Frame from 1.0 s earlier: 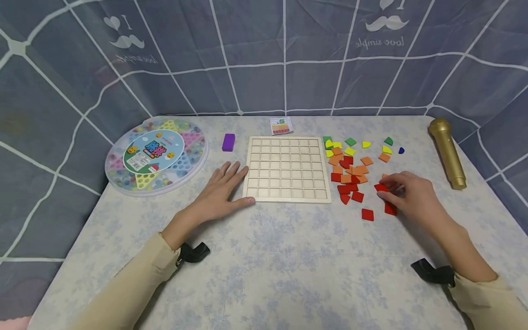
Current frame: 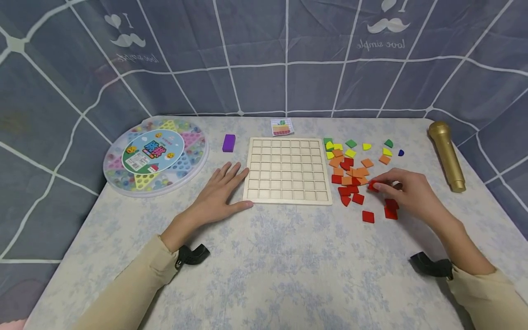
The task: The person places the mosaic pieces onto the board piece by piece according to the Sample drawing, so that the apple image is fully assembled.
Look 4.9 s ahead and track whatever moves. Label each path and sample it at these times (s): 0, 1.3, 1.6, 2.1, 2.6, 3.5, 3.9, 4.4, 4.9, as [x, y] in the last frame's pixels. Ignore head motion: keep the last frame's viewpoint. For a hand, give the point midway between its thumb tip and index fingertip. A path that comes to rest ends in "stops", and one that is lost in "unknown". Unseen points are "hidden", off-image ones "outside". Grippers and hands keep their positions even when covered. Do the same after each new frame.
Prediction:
red square tile: [374, 186] [297, 184] stops
red quarter-circle tile: [345, 166] [345, 166] [345, 166] [345, 165] [346, 165] [314, 191] [310, 195] stops
right hand: [370, 187] [293, 181] [299, 177] [338, 160] [342, 166] [311, 186] [305, 192] [320, 175] [349, 160]

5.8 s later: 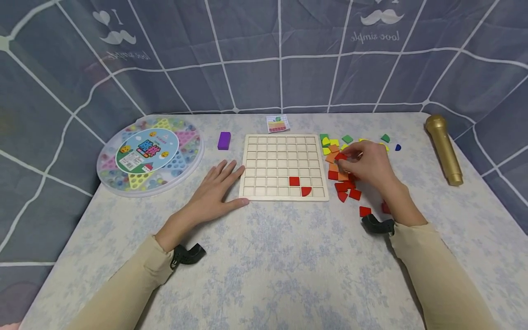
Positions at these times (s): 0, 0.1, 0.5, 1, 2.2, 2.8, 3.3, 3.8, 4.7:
red square tile: [340, 157] [333, 159] [309, 176] [305, 181] stops
orange square tile: [342, 177] [342, 177] hidden hidden [344, 176] [331, 167] [308, 171] stops
right hand: [339, 158] [332, 161] [308, 178] [303, 181] [337, 176] [326, 168] [303, 172] [302, 173] [329, 165]

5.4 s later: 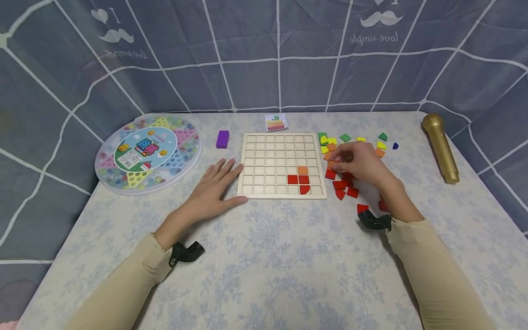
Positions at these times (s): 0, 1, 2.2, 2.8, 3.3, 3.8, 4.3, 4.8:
orange square tile: [329, 157] [291, 170] stops
orange square tile: [332, 147] [332, 147] [331, 149] [317, 152] [302, 161] stops
right hand: [328, 163] [287, 169] [327, 152] [314, 151] [301, 159] [312, 154] [329, 162] [336, 159]

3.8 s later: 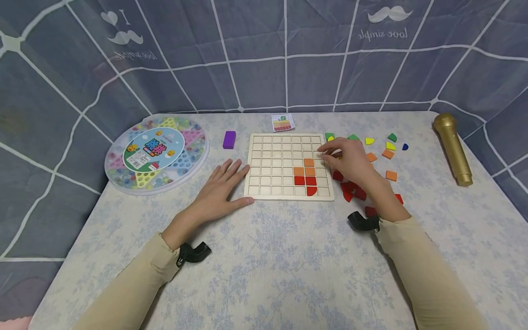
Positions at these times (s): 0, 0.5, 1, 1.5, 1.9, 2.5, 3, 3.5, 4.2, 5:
orange square tile: hidden [342, 162] [347, 159] [325, 158] [307, 164] [298, 163] stops
orange square tile: [337, 165] [337, 165] [337, 165] [337, 165] [337, 165] [337, 165] [337, 165] [337, 167] [311, 160] [287, 163]
right hand: [319, 155] [337, 163] [344, 159] [322, 159] [304, 165] [303, 162] [332, 156] [333, 168] [308, 158] [286, 158]

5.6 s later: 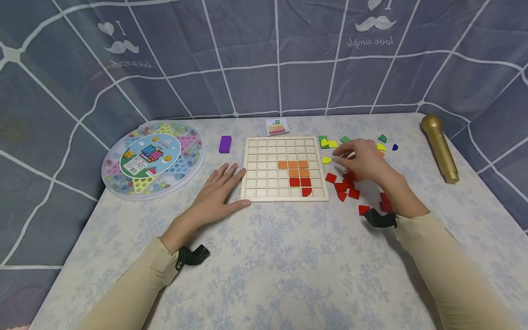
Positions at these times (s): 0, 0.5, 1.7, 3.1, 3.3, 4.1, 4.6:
orange square tile: [353, 169] [352, 169] [315, 168] [283, 173] stops
right hand: [332, 159] [351, 171] [313, 170] [293, 168] [313, 164] [363, 155] [357, 157]

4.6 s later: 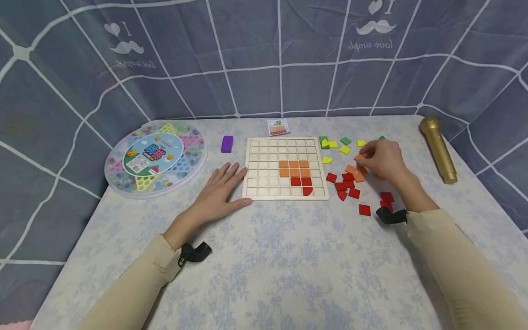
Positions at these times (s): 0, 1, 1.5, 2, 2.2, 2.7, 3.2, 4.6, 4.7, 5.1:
orange square tile: [360, 159] [283, 163] [273, 165] stops
yellow quarter-circle tile: [328, 159] [328, 159] [328, 159] [327, 159] [327, 158] [326, 158] [327, 158] [302, 156] stops
right hand: [357, 157] [279, 163] [269, 166] [286, 157] [300, 151] [323, 157] [323, 159] [305, 153] [309, 149] [339, 144]

